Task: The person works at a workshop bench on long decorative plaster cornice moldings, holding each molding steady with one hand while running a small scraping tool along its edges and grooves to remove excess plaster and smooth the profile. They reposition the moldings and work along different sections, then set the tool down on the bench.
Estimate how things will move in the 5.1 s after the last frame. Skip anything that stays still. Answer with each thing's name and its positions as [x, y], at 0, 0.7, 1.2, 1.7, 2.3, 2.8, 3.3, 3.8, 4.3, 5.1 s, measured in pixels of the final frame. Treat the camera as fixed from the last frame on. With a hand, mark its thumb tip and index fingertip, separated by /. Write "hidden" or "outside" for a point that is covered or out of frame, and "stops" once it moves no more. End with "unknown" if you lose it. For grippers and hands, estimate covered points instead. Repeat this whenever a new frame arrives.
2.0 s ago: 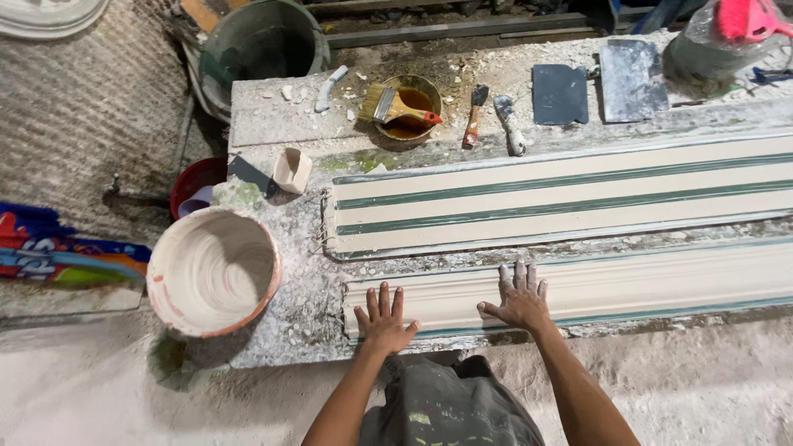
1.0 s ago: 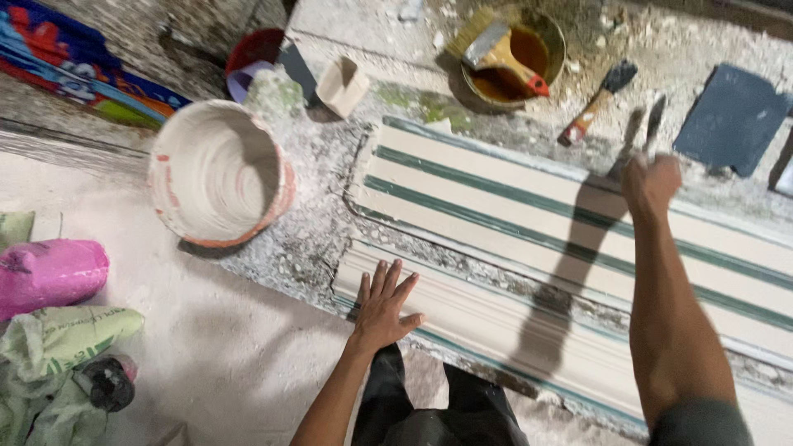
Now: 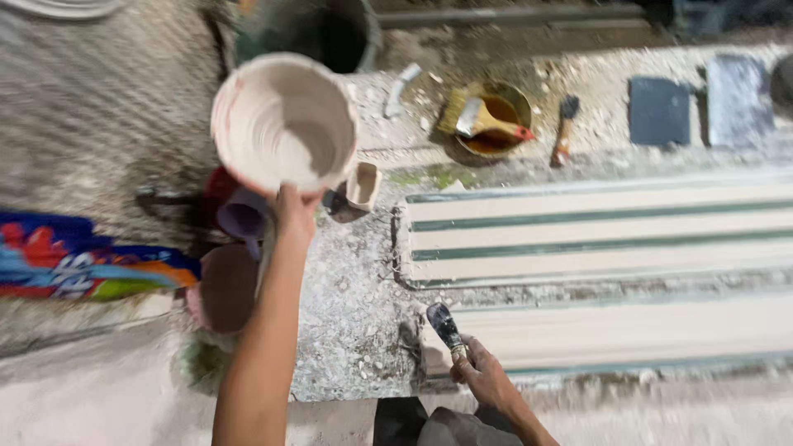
plaster-covered putty knife: [450, 337] [481, 395] [419, 370] [463, 362] [495, 385] [444, 391] [499, 383] [475, 386] [524, 373] [589, 368]
plaster-coated pink bucket: [285, 126] [320, 144] [320, 144] [320, 144] [320, 144] [320, 144] [320, 144] [320, 144] [320, 144] hidden
left hand: [294, 184]/[288, 176] [407, 318]/[406, 312] [414, 382]/[408, 361] [422, 375]/[410, 355] [444, 352]/[448, 328] [438, 391]/[456, 348] [428, 374]/[452, 346] [497, 366]/[513, 349] [593, 358]/[610, 339] [631, 356]/[643, 335]
right hand: [459, 357]/[457, 345] [494, 399]/[492, 385] [439, 382]/[437, 372] [478, 386]/[465, 364] [513, 377]/[505, 385] [451, 398]/[459, 392] [531, 378]/[524, 386] [505, 386]/[502, 386] [557, 387]/[562, 385] [647, 377]/[644, 376]

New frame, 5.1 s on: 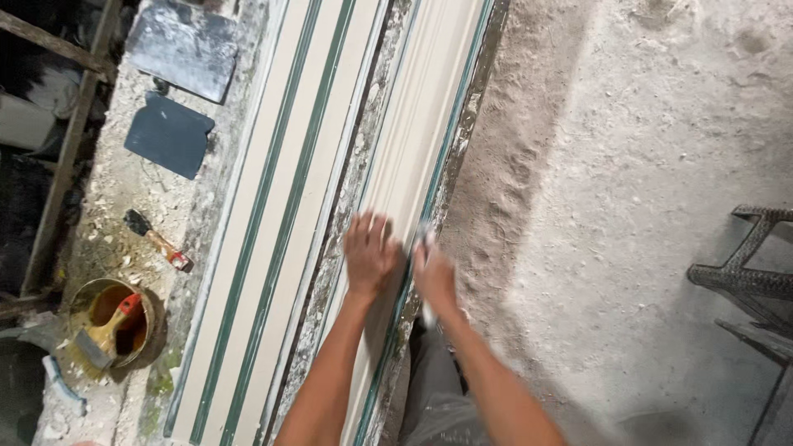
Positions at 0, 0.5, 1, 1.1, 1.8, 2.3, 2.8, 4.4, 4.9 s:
plaster-covered putty knife: [426, 248] [451, 179] [448, 196] [434, 255] [496, 157] [465, 137] [485, 48] outside outside
left hand: [394, 240]/[382, 215] [406, 226]/[395, 200] [405, 218]/[392, 196] [411, 180]/[399, 160] [434, 136]/[421, 112] [430, 134]/[418, 109] [426, 136]/[415, 111] outside outside
right hand: [422, 229]/[429, 223] [440, 167]/[449, 172] [461, 152]/[451, 140] [434, 211]/[441, 198] [464, 151]/[465, 142] [456, 131]/[467, 122] [470, 57]/[477, 69] outside outside

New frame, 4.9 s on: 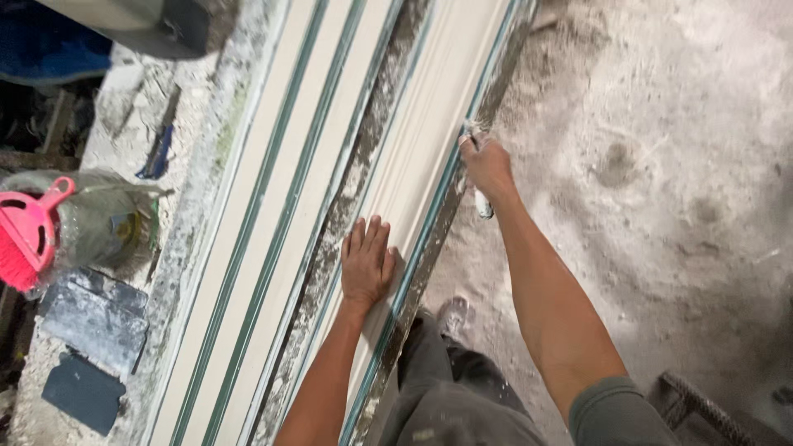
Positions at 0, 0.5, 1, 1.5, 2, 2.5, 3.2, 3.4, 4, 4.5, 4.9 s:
plaster-covered putty knife: [475, 146] [488, 136] [493, 128] [498, 111] [492, 111] [515, 46] outside outside outside [526, 8] outside
left hand: [391, 248]/[386, 223] [423, 200]/[415, 171] [420, 215]/[413, 187] [460, 126]/[448, 95] [466, 101]/[455, 72] outside [494, 3]/outside [496, 1]/outside outside stops
right hand: [452, 148]/[463, 166] [468, 120]/[482, 125] [481, 122]/[491, 115] [483, 94]/[498, 91] [488, 90]/[494, 90] [511, 20]/[521, 13] outside outside outside outside outside

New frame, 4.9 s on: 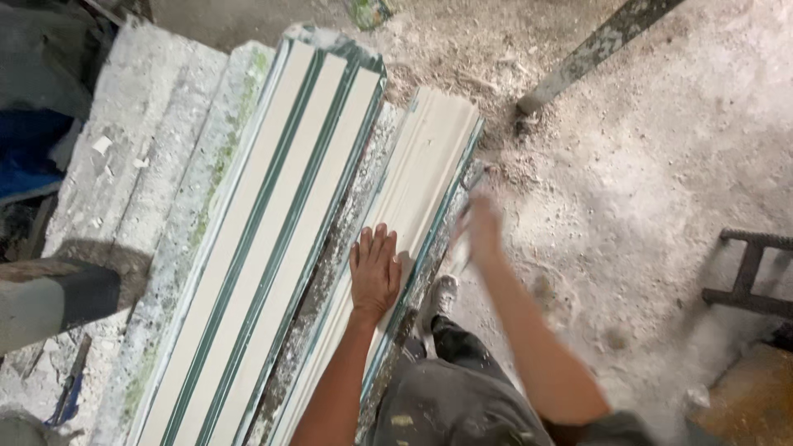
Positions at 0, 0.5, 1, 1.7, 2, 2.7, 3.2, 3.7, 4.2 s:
plaster-covered putty knife: [465, 223] [465, 223] [484, 225] [462, 205] [464, 198] [487, 151] [486, 168] [509, 155] [512, 142]
left hand: [395, 258]/[392, 232] [399, 259]/[394, 234] [402, 261]/[397, 233] [410, 211]/[396, 187] [419, 193]/[400, 169] [456, 139]/[414, 115] [439, 150]/[405, 130] [434, 148]/[406, 127] [400, 122]/[368, 118]
right hand: [470, 200]/[455, 216] [473, 204]/[451, 219] [490, 203]/[476, 212] [461, 167]/[466, 164] [458, 164]/[470, 150] [482, 152]/[481, 145] [482, 149]/[479, 161] [491, 128]/[489, 150] [497, 137]/[495, 139]

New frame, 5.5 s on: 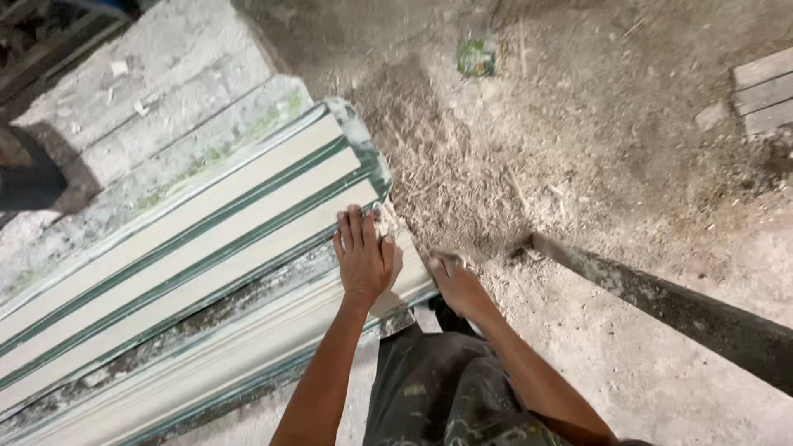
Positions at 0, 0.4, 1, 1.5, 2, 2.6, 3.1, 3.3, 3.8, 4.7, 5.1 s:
plaster-covered putty knife: [444, 260] [442, 264] [420, 238] [436, 285] [446, 296] [437, 225] [355, 254] [462, 211] [515, 211] [373, 269] [306, 279]
long grooved plaster cornice molding: [223, 365] [223, 365] [223, 365] [223, 365] [223, 365] [223, 365] [223, 365] [223, 365] [223, 365] [223, 365] [128, 407]
left hand: [388, 238]/[368, 211] [387, 237]/[370, 212] [385, 240]/[366, 213] [380, 243]/[361, 218] [378, 245]/[359, 219] [374, 243]/[361, 219] [324, 288]/[302, 270] [328, 285]/[309, 267] [320, 284]/[299, 265] [318, 290]/[300, 272] [293, 308]/[295, 286]
right hand: [431, 260]/[443, 255] [425, 258]/[428, 247] [426, 257]/[432, 257] [432, 286]/[431, 274] [431, 283]/[428, 267] [435, 235]/[437, 228] [382, 261]/[364, 247] [477, 232]/[457, 217] [505, 214]/[510, 205] [357, 251]/[361, 250] [396, 274]/[417, 253]

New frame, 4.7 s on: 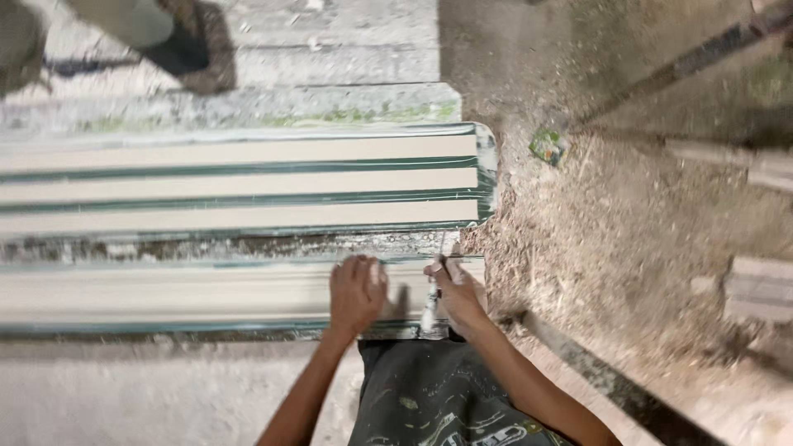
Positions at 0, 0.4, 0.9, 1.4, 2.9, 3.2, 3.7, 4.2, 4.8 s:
plaster-covered putty knife: [436, 285] [376, 266] [413, 256] [412, 251] [467, 252] [498, 264] [497, 247] [403, 237] [449, 231]
long grooved plaster cornice molding: [242, 295] [212, 311] [297, 303] [313, 300] [241, 297] [247, 294] [247, 278] [238, 271] [238, 271]
left hand: [388, 281]/[377, 258] [354, 287]/[363, 268] [379, 262]/[401, 251] [379, 259]/[405, 248] [380, 333]/[366, 277] [382, 325]/[368, 270] [380, 306]/[360, 256] [383, 303]/[343, 251] [317, 270]/[248, 271]
right hand: [433, 264]/[430, 264] [446, 298]/[468, 289] [465, 313]/[469, 317] [461, 308]/[474, 317] [456, 272]/[468, 253] [477, 273]/[496, 275] [474, 260]/[492, 261] [419, 245]/[404, 235] [460, 226]/[430, 230]

